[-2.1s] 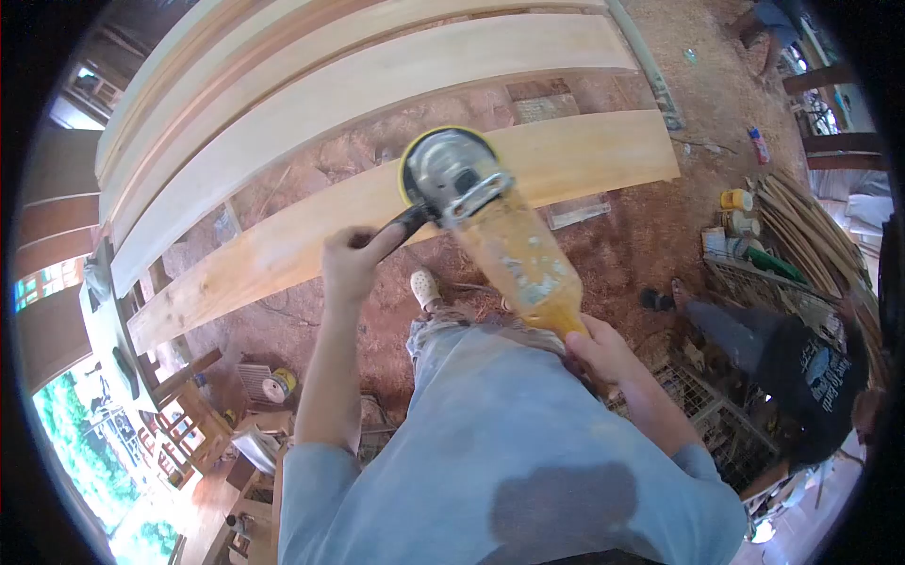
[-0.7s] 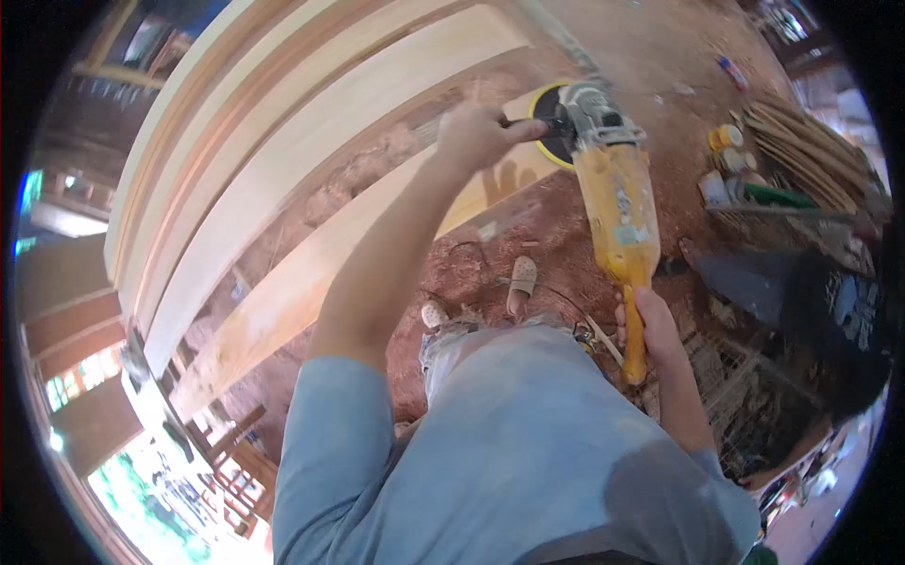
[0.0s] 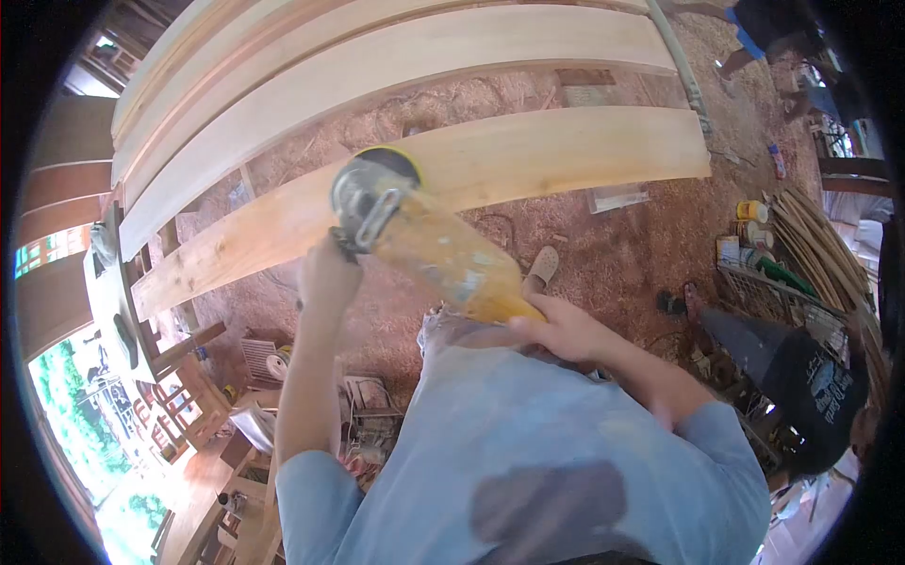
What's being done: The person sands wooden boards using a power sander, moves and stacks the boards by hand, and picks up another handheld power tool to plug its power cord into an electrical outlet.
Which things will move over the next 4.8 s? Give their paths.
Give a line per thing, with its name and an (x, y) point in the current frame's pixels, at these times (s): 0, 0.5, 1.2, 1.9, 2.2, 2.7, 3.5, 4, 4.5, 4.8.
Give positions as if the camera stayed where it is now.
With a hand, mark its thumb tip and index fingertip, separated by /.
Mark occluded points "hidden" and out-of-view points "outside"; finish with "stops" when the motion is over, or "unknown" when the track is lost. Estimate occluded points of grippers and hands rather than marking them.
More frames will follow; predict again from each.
yellow power sander: (428, 247) (443, 237) (620, 212) (728, 228) (667, 235) (486, 255) (674, 226) (728, 228) (597, 239) (461, 253)
left hand: (349, 250)/(344, 242) (361, 237)/(356, 229) (559, 156)/(559, 145) (702, 152)/(697, 148) (631, 173)/(627, 163) (414, 233)/(406, 228) (644, 152)/(639, 149) (711, 150)/(706, 142) (540, 176)/(535, 171) (383, 223)/(384, 219)
right hand: (515, 320)/(514, 308) (526, 314)/(522, 298) (641, 313)/(629, 313) (723, 302)/(703, 306) (668, 333)/(652, 332) (556, 345)/(553, 328) (674, 329)/(659, 323) (717, 303)/(702, 306) (612, 342)/(599, 342) (515, 355)/(512, 340)

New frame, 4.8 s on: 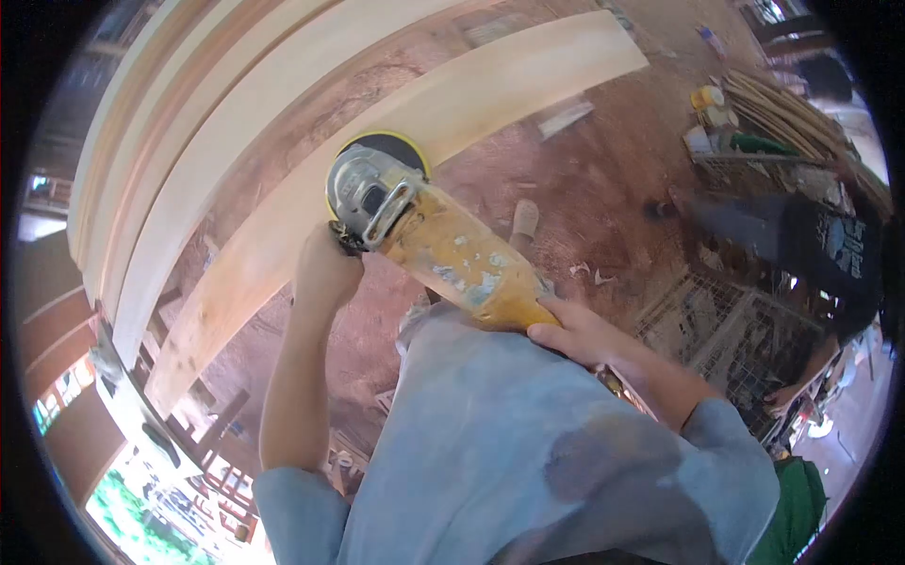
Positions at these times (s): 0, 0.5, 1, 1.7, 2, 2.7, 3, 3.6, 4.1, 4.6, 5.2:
yellow power sander: (438, 243) (292, 321) (359, 260) (567, 123) (613, 97) (681, 144) (577, 213) (303, 329) (292, 311) (465, 242) (562, 149)
left hand: (350, 244)/(351, 240) (250, 337)/(245, 333) (294, 278)/(291, 275) (472, 85)/(461, 82) (538, 46)/(524, 43) (630, 68)/(623, 65) (501, 155)/(495, 151) (254, 338)/(255, 333) (264, 313)/(254, 307) (285, 354)/(298, 358) (361, 348)/(369, 354)
right hand: (532, 325)/(525, 311) (367, 363)/(371, 341) (475, 310)/(469, 289) (638, 217)/(619, 215) (664, 197)/(652, 207) (698, 233)/(676, 234) (619, 319)/(598, 310) (395, 384)/(403, 373) (370, 362)/(382, 351) (542, 301)/(539, 304) (609, 213)/(594, 230)

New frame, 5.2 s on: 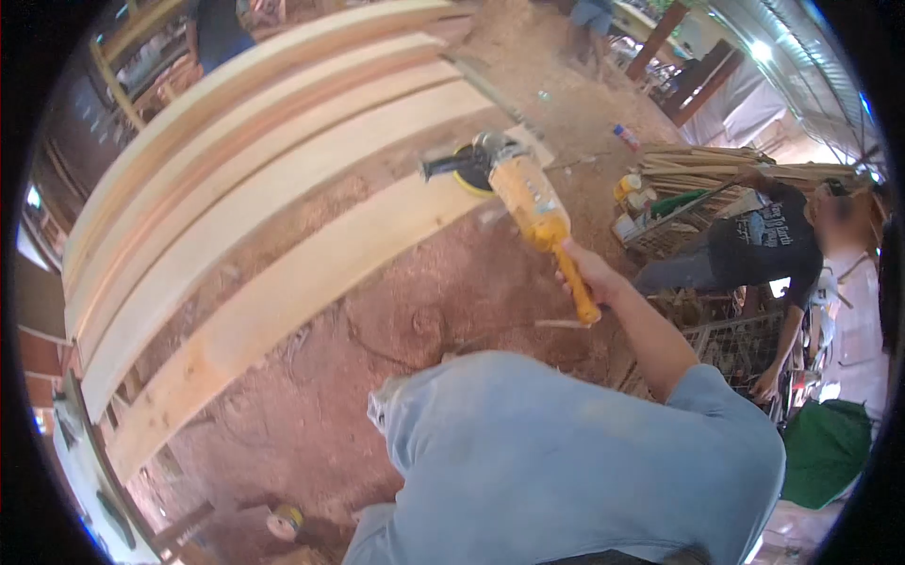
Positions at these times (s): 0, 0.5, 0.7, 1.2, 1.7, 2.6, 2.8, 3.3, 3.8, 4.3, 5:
yellow power sander: (523, 198) (449, 219) (422, 248) (335, 342) (224, 377) (423, 246) (473, 212) (492, 200) (275, 340) (260, 373) (560, 221)
left hand: (345, 428)/(353, 436) (321, 421)/(327, 429) (300, 419)/(306, 427) (151, 299)/(164, 291) (184, 439)/(183, 433) (357, 228)/(348, 229) (409, 180)/(403, 174) (431, 171)/(418, 167) (224, 346)/(219, 345) (226, 391)/(220, 390) (523, 190)/(507, 185)
right hand: (565, 236)/(556, 257) (488, 272)/(486, 287) (463, 320)/(462, 332) (400, 409)/(399, 407) (286, 415)/(296, 395) (497, 309)/(486, 314) (528, 276)/(516, 286) (544, 264)/(537, 278) (350, 392)/(349, 381) (330, 412)/(334, 396) (595, 288)/(584, 303)

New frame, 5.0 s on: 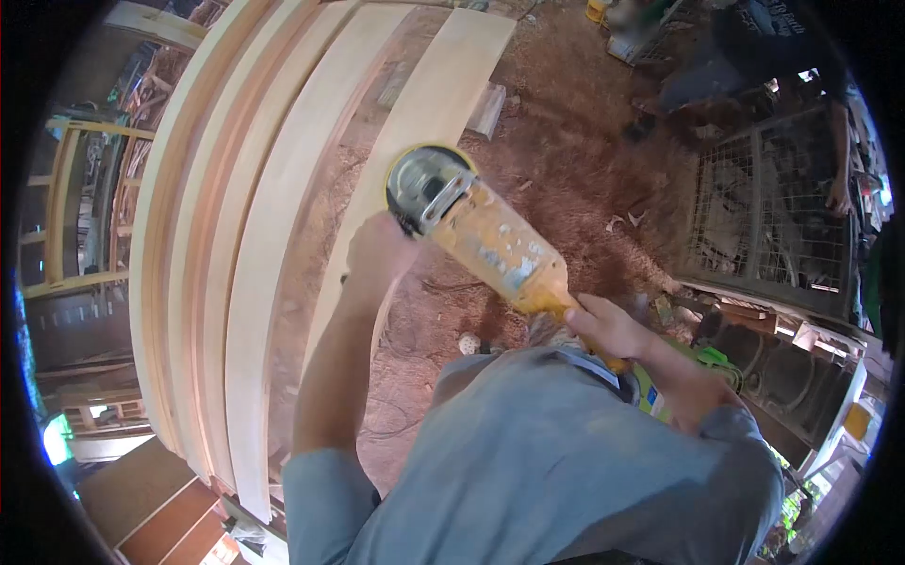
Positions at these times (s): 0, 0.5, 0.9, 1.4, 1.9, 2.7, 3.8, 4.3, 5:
yellow power sander: (484, 237) (552, 91) (553, 36) (511, 39) (376, 366) (337, 529) (362, 418) (428, 375) (368, 490)
left hand: (417, 229)/(400, 231) (476, 62)/(466, 63) (487, 10)/(476, 9) (444, 27)/(433, 26) (323, 378)/(322, 372) (325, 528)/(322, 528) (315, 415)/(316, 411) (361, 359)/(361, 350) (342, 499)/(342, 493)
right hand: (564, 313)/(565, 318) (612, 152)/(606, 177) (609, 77)/(603, 103) (570, 83)/(566, 107) (463, 404)/(461, 394) (367, 551)/(371, 539) (430, 445)/(433, 436) (502, 406)/(505, 411) (427, 514)/(435, 500)

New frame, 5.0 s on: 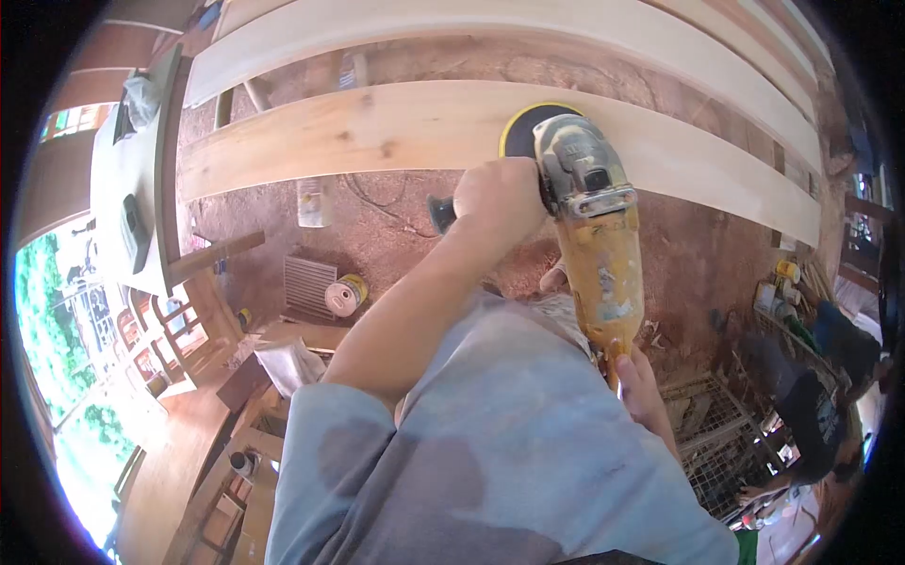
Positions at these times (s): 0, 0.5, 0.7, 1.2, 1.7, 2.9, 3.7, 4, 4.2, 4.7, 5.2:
yellow power sander: (594, 243) (293, 218) (269, 214) (428, 201) (717, 243) (749, 289) (343, 261) (264, 267) (247, 245) (382, 229) (607, 252)
left hand: (529, 196)/(521, 189) (242, 200)/(243, 202) (229, 200)/(227, 202) (365, 164)/(356, 163) (692, 186)/(682, 177) (734, 222)/(709, 197) (280, 256)/(272, 249) (220, 268)/(219, 263) (203, 259)/(206, 259) (306, 221)/(299, 219) (530, 196)/(511, 185)
right hand: (622, 353)/(603, 340) (347, 301)/(367, 291) (303, 278)/(330, 267) (485, 299)/(486, 286) (712, 333)/(697, 327) (746, 336)/(736, 321) (392, 329)/(411, 294) (302, 307)/(314, 270) (273, 276)/(292, 239) (419, 291)/(445, 257) (625, 324)/(629, 301)

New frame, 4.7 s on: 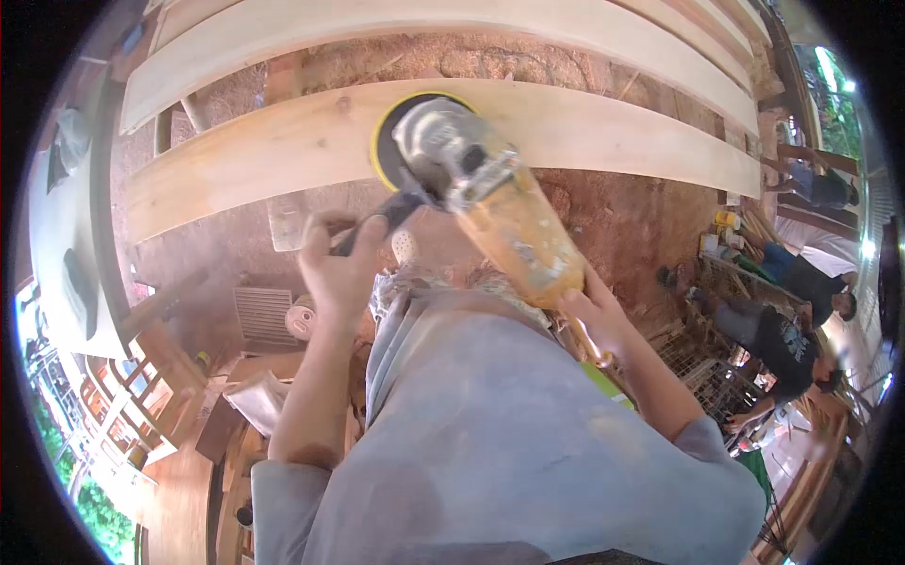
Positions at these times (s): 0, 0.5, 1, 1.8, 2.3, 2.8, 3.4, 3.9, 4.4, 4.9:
yellow power sander: (502, 219) (678, 229) (739, 226) (760, 223) (677, 231) (490, 217) (279, 216) (523, 304) (517, 223) (288, 222)
left hand: (368, 217)/(350, 216) (635, 181)/(615, 170) (612, 154)/(602, 163) (524, 151)/(518, 150) (630, 198)/(601, 176) (371, 215)/(347, 218) (195, 259)/(193, 264) (390, 311)/(362, 304) (392, 242)/(379, 238) (218, 236)/(217, 229)
right hand: (564, 290)/(559, 248) (691, 289)/(680, 269) (747, 265)/(734, 258) (766, 253)/(748, 255) (697, 288)/(681, 279) (554, 284)/(546, 245) (352, 258)/(359, 204) (591, 379)/(584, 312) (591, 286)/(573, 262) (361, 264)/(372, 219)

